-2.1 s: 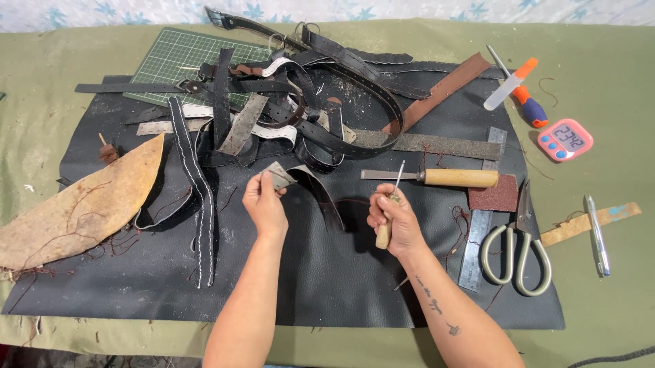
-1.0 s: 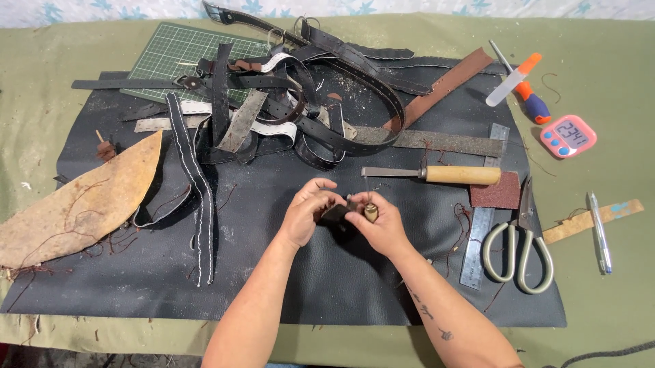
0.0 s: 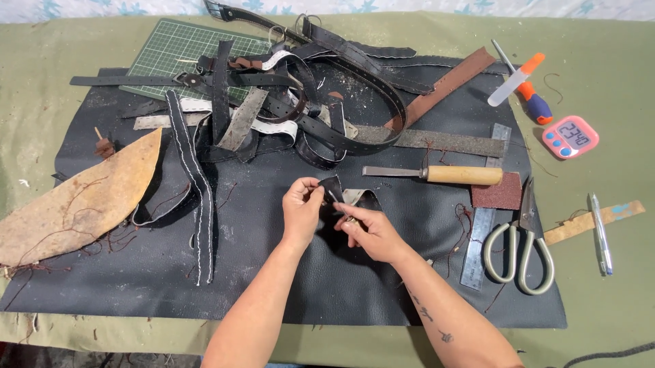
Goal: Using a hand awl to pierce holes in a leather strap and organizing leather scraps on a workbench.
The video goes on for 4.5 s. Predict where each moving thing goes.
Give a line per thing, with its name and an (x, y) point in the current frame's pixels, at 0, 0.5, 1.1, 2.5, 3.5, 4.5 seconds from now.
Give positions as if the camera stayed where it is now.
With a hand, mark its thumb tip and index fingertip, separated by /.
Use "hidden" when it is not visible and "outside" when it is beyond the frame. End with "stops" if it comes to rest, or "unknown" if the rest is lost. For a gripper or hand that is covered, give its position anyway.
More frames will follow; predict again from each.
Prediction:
left hand: (320, 189)/(322, 185) (326, 193)/(332, 184) (326, 193)/(332, 186) (338, 198)/(343, 197) (321, 188)/(326, 194) (328, 202)/(326, 198)
right hand: (345, 224)/(336, 205) (344, 220)/(335, 204) (345, 220)/(335, 206) (346, 219)/(337, 207) (342, 228)/(332, 218) (345, 223)/(336, 212)

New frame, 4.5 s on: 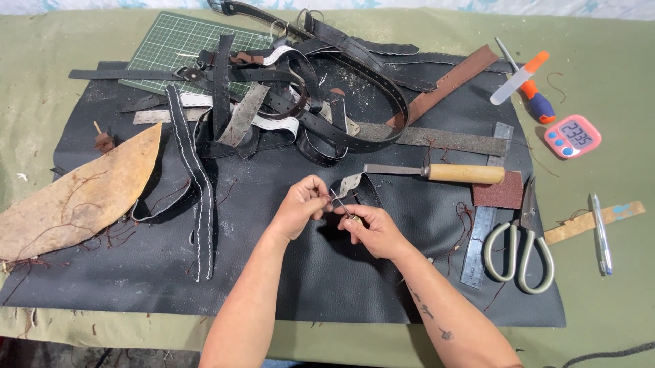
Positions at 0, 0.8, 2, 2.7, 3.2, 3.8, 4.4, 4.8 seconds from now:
wooden-handled awl: (352, 219) (351, 218) (369, 235) (365, 230) (359, 222) (351, 219) stops
short black leather strap with grey underside: (356, 184) (355, 183) (345, 205) (347, 226) (348, 226) (335, 223) stops
left hand: (329, 200)/(326, 195) (327, 184)/(329, 187) (354, 203)/(356, 192) (344, 198)/(337, 183) (338, 192)/(338, 197) (302, 177)/(304, 178) (314, 175)/(314, 179) (311, 175)/(312, 179)
right hand: (345, 221)/(336, 210) (345, 222)/(336, 211) (362, 218)/(344, 214) (351, 216)/(342, 211) (349, 215)/(341, 209) (345, 223)/(336, 215) (347, 217)/(338, 211) (348, 215)/(339, 211)

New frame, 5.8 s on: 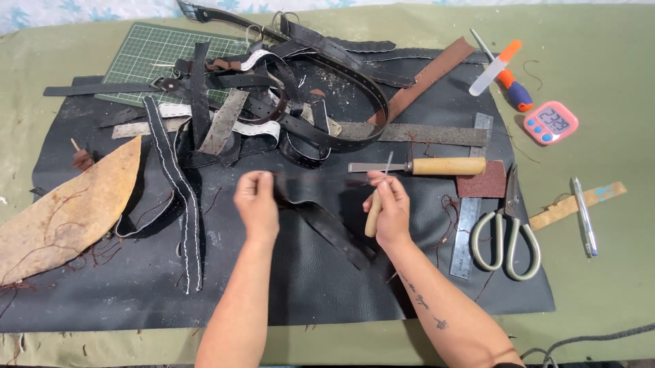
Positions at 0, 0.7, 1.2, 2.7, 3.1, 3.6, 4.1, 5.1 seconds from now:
wooden-handled awl: (377, 201) (372, 206) (336, 226) (352, 212) (352, 203) (335, 214) stops
short black leather strap with grey underside: (318, 218) (330, 225) (329, 236) (343, 233) (316, 205) (312, 211) (312, 206) (316, 205)
left hand: (266, 176)/(267, 175) (298, 183)/(299, 179) (308, 187)/(309, 186) (333, 209)/(336, 193) (292, 191)/(286, 191) (291, 189)/(294, 183) (297, 190)/(292, 185) (305, 186)/(307, 176)
right hand: (383, 182)/(374, 187) (376, 186)/(365, 185) (329, 229)/(320, 223) (337, 215)/(336, 209) (339, 212)/(344, 181) (335, 220)/(325, 206) stops

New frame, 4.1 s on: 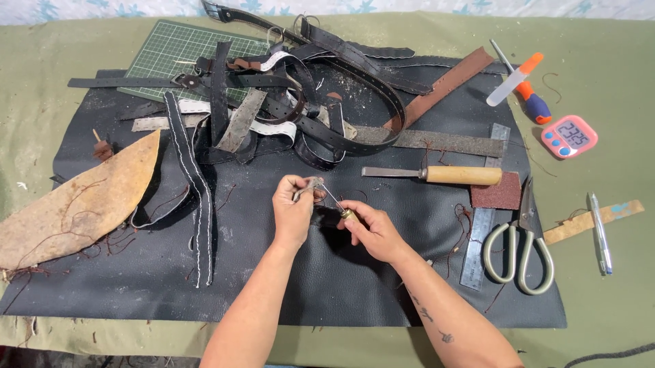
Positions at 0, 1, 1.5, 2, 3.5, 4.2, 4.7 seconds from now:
wooden-handled awl: (349, 215) (350, 215) (351, 217) (356, 227) (359, 207) (355, 206) (351, 209)
short black leather strap with grey underside: (325, 208) (329, 207) (330, 211) (334, 213) (347, 189) (362, 188) (362, 187)
left hand: (311, 190)/(306, 185) (319, 187)/(321, 178) (320, 192)/(322, 190) (328, 192)/(327, 197) (351, 203)/(349, 200) (341, 200)/(329, 201) (334, 195)/(335, 197)
right hand: (348, 222)/(339, 208) (349, 220)/(339, 208) (350, 220)/(339, 210) (354, 220)/(337, 212) (351, 212)/(355, 195) (350, 215)/(351, 194) (350, 214)/(347, 199)

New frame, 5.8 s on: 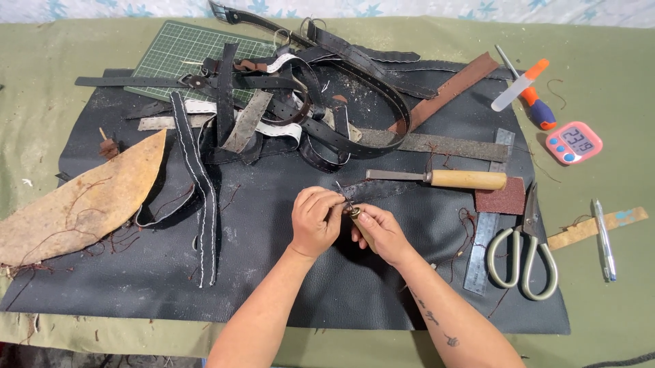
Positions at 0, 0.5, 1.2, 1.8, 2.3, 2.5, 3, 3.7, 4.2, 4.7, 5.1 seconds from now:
wooden-handled awl: (357, 216) (347, 217) (347, 216) (346, 218) (345, 218) (347, 216) (369, 208) (390, 207) (413, 194) (390, 213) (369, 216)
short black leather strap with grey underside: (366, 190) (368, 191) (365, 191) (364, 191) (336, 197) (341, 198) (360, 202) (354, 202) (337, 191) (339, 219) (353, 233)
left hand: (340, 198)/(342, 200) (322, 189)/(324, 192) (317, 188)/(317, 190) (319, 188)/(318, 188) (277, 174)/(276, 176) (289, 175)/(287, 176) (337, 196)/(337, 192) (309, 185)/(312, 182) (285, 174)/(286, 170) (300, 197)/(303, 197) (339, 216)/(350, 206)
right hand: (360, 213)/(343, 213) (351, 217)/(338, 215) (349, 217)/(338, 212) (350, 218)/(336, 215) (346, 223)/(340, 212) (349, 219)/(339, 210) (354, 212)/(358, 208) (374, 202)/(373, 204) (391, 191)/(405, 181) (364, 208)/(371, 196) (343, 227)/(354, 192)

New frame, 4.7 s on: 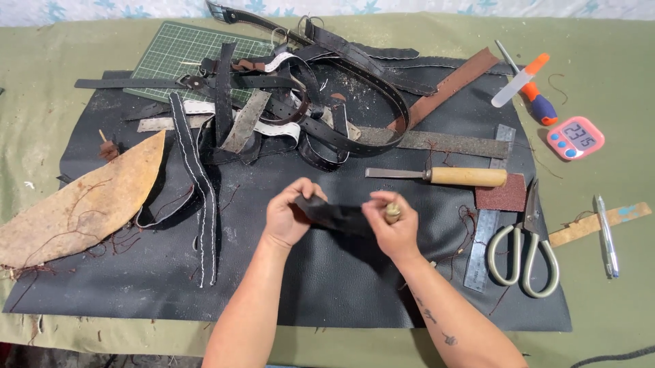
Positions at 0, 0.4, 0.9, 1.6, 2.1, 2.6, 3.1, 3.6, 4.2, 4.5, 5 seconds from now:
wooden-handled awl: (392, 212) (371, 215) (375, 208) (355, 214) (379, 204) (379, 211) (377, 212) (382, 211) (381, 210) (378, 212) (384, 209)
short black leather strap with grey underside: (341, 218) (354, 232) (357, 227) (343, 223) (357, 225) stops
left hand: (301, 196)/(304, 196) (340, 216)/(352, 205) (346, 203)/(346, 195) (320, 187)/(322, 183) (349, 204)/(351, 208) (347, 208)/(358, 206) (346, 202)/(343, 204) (339, 198)/(343, 202) (347, 204)/(349, 209) (348, 209)/(355, 199) (347, 204)/(348, 208)
right hand: (365, 207)/(372, 194) (344, 225)/(355, 191) (353, 213)/(364, 190) (351, 220)/(347, 200) (358, 210)/(365, 191) (364, 211)/(366, 202) (362, 210)/(361, 206) (362, 212)/(360, 208) (357, 213)/(355, 205) (354, 216)/(356, 208) (360, 212)/(360, 206)

